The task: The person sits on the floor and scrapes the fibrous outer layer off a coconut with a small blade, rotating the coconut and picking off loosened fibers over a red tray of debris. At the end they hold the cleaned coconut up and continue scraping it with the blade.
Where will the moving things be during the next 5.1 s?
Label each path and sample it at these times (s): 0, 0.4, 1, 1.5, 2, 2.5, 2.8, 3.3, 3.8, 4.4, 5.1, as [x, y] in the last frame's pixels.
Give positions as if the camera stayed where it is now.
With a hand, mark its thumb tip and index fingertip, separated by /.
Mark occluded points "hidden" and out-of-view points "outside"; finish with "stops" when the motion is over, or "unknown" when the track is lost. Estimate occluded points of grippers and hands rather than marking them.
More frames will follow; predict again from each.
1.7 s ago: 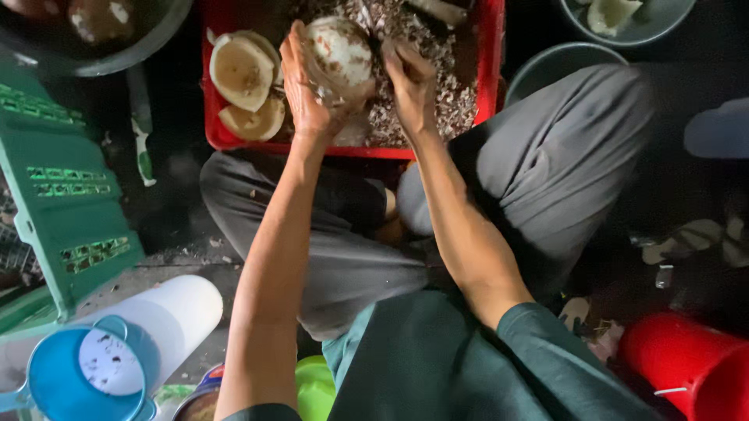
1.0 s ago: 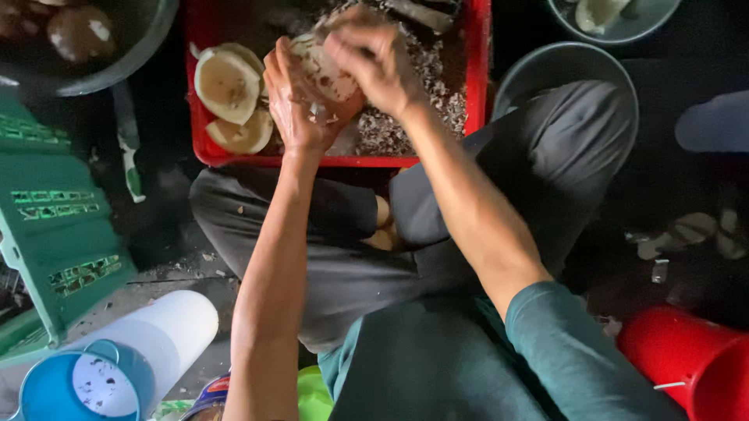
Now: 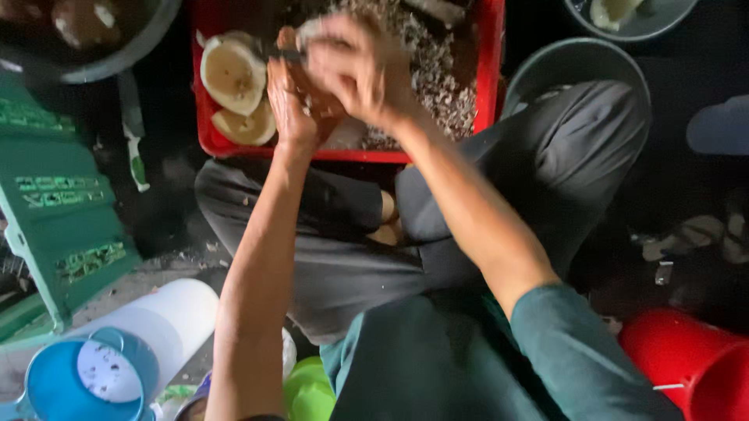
partly peeled whole coconut: [321, 68] [328, 64] [325, 61] [320, 64] [315, 65] [314, 63] [316, 61] [325, 76] [326, 76] [320, 86] [324, 85]
small black scraping blade: [288, 54] [305, 45] [327, 34] [345, 25] hidden hidden hidden [348, 34] [370, 32] [295, 51] [336, 49]
left hand: [307, 68]/[282, 23] [361, 98]/[299, 23] [352, 90]/[286, 38] [351, 84]/[278, 54] [354, 95]/[287, 33] [353, 85]/[281, 27] [354, 85]/[280, 32] [356, 120]/[283, 16] [354, 112]/[289, 31] [359, 107]/[282, 39] [357, 106]/[274, 44]
right hand: [324, 53]/[326, 51] [327, 30]/[328, 33] [336, 39]/[332, 32] [364, 36]/[354, 40] [322, 46]/[319, 43] [328, 43]/[322, 26] [346, 53]/[344, 39] [365, 48]/[356, 62] [382, 42]/[374, 40] [329, 54]/[329, 47] [347, 59]/[343, 57]

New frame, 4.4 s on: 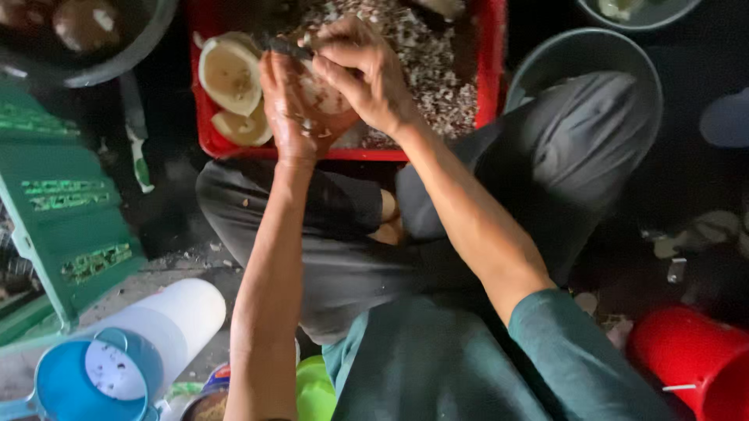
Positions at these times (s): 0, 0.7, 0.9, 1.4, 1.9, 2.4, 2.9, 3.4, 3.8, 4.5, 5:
partly peeled whole coconut: [318, 84] [322, 83] [322, 80] [320, 73] [315, 77] [315, 76] [312, 69] [315, 74] [322, 69] [320, 73] [328, 72]
small black scraping blade: [293, 49] [334, 46] [344, 45] [368, 43] [307, 41] [315, 49] [308, 51] [300, 53] hidden hidden [325, 34]
left hand: [358, 104]/[279, 37] [356, 103]/[271, 43] [281, 49]/[282, 48] [351, 102]/[261, 37] [339, 93]/[292, 41] [331, 98]/[276, 30] [337, 81]/[267, 42] [342, 89]/[302, 49] [347, 91]/[276, 31] [341, 79]/[296, 45] [367, 102]/[303, 34]
right hand: [327, 52]/[326, 44] [345, 55]/[341, 54] [345, 62]/[343, 67] [376, 49]/[365, 61] [326, 49]/[331, 46] [343, 50]/[341, 44] [350, 50]/[350, 42] [340, 54]/[338, 52] [350, 55]/[345, 45] [327, 39]/[329, 36] [349, 44]/[346, 41]

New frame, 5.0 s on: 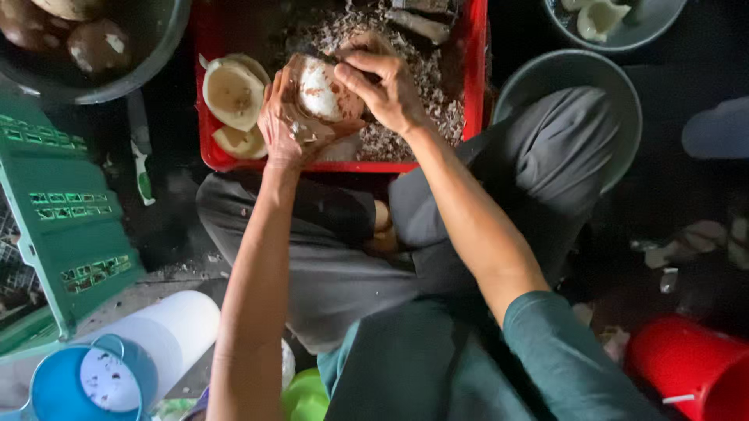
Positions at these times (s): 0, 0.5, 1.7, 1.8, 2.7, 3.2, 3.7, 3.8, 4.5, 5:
partly peeled whole coconut: [325, 91] [324, 80] [315, 96] [322, 95] [326, 93] [319, 95] [319, 91] [319, 83] [313, 94] [310, 90]
small black scraping blade: [323, 56] [295, 92] [285, 81] [308, 35] hidden hidden [332, 63] [344, 53] [343, 69] [350, 59]
left hand: [363, 119]/[302, 56] [296, 95]/[292, 60] [332, 100]/[291, 53] [334, 116]/[283, 55] [341, 116]/[290, 71] [346, 111]/[301, 72] [347, 101]/[297, 63] [345, 100]/[298, 65] [345, 123]/[275, 49] [344, 127]/[264, 54]
right hand: [345, 65]/[342, 63] [338, 83]/[340, 82] [325, 78]/[325, 75] [322, 58]/[321, 65] [345, 57]/[341, 55] [330, 69]/[332, 70] [340, 72]/[340, 81] [349, 78]/[347, 93] [360, 78]/[349, 81] [367, 78]/[356, 82]

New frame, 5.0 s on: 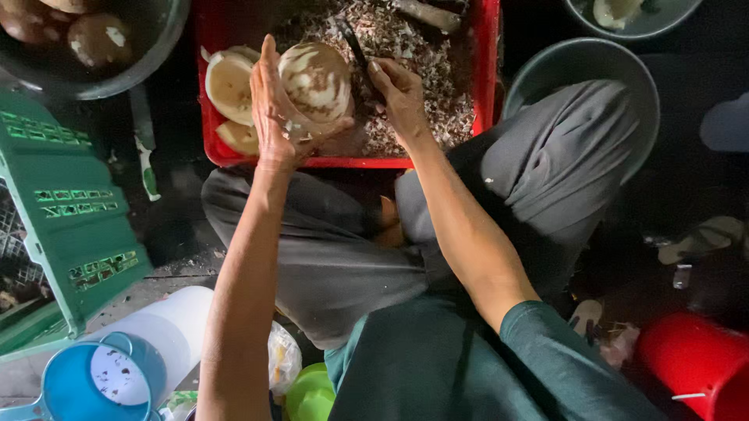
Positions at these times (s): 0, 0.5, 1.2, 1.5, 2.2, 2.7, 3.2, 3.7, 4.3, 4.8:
partly peeled whole coconut: [315, 82] [326, 92] [332, 94] [327, 87] [325, 84] [325, 87] [321, 82] [324, 76] stops
small black scraping blade: [356, 49] [311, 64] [313, 64] [325, 63] [349, 59] [326, 44] [342, 39] hidden hidden hidden
left hand: [349, 120]/[268, 45] [364, 115]/[290, 52] [357, 115]/[289, 55] [356, 109]/[287, 54] [344, 103]/[285, 62] [350, 107]/[282, 55] [340, 93]/[286, 38] [347, 98]/[292, 45] [353, 104]/[292, 50] [357, 99]/[277, 49]
right hand: [373, 69]/[362, 73] [328, 61]/[332, 57] [338, 68]/[345, 65] [337, 66]/[338, 65] [352, 74]/[351, 68] [337, 64]/[334, 50] [360, 50]/[354, 53] [319, 46]/[323, 37] [325, 55]/[323, 48] [337, 46]/[331, 46]

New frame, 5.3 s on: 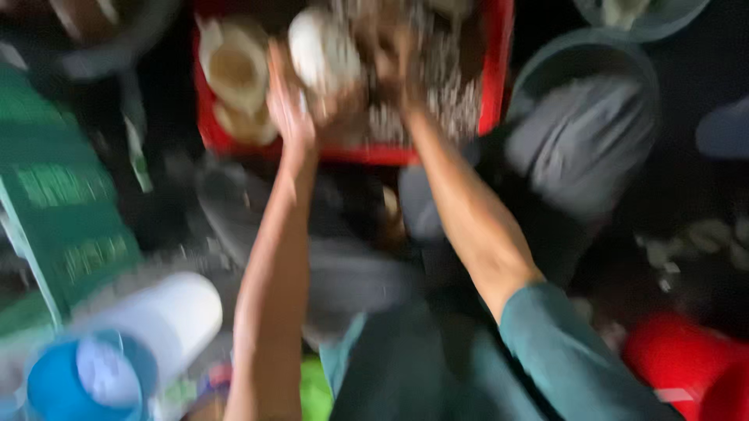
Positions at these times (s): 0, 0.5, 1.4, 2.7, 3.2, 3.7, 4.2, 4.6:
partly peeled whole coconut: [326, 56] [328, 60] [326, 70] [328, 69] [328, 68] [332, 68] [337, 58] [336, 73]
small black scraping blade: hidden hidden [315, 44] [365, 32] [314, 60] [321, 58] [302, 53] [290, 49]
left hand: [343, 81]/[288, 44] [359, 82]/[305, 51] [351, 87]/[287, 17] [355, 111]/[283, 16] [367, 95]/[295, 27] [362, 79]/[291, 30] [369, 81]/[293, 23] [363, 94]/[294, 29]
right hand: [353, 47]/[348, 44] [303, 44]/[299, 31] [350, 66]/[352, 56] [379, 45]/[364, 39] [355, 66]/[351, 62] [356, 54]/[357, 49] [366, 51]/[360, 45] [322, 40]/[324, 26]

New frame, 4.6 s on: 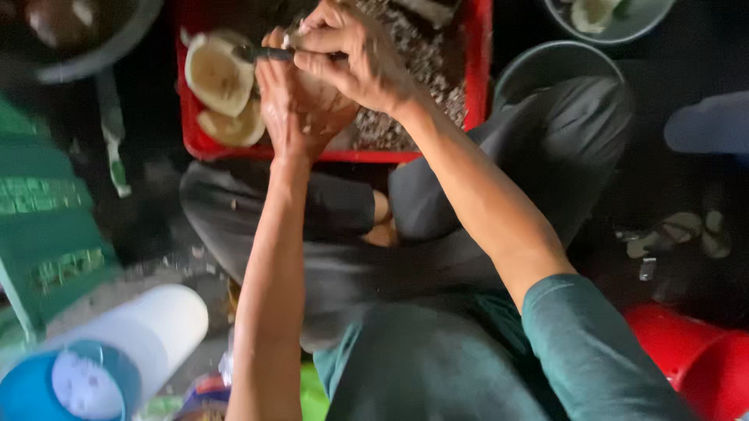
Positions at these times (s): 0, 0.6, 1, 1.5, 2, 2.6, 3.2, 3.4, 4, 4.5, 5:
partly peeled whole coconut: [321, 77] [313, 66] [306, 65] [310, 72] [305, 72] [305, 73] [298, 68] [298, 68] [308, 74] [312, 78] [310, 72]
small black scraping blade: [274, 54] [328, 39] [357, 31] [306, 25] [318, 33] [329, 41] [337, 39] [331, 39] [331, 47] [326, 37] [319, 25]
left hand: [348, 98]/[278, 34] [348, 93]/[270, 33] [335, 111]/[259, 21] [335, 97]/[267, 37] [321, 94]/[261, 36] [310, 87]/[252, 31] [325, 102]/[244, 27] [334, 105]/[260, 30] [344, 107]/[270, 35] [342, 105]/[280, 33] [344, 108]/[274, 31]
right hand: [307, 45]/[308, 30] [339, 49]/[336, 45] [368, 43]/[360, 33] [307, 39]/[307, 35] [322, 53]/[324, 45] [337, 56]/[338, 60] [352, 63]/[337, 58] [351, 59]/[337, 60] [337, 69]/[336, 63] [315, 42]/[315, 42] [321, 46]/[316, 50]

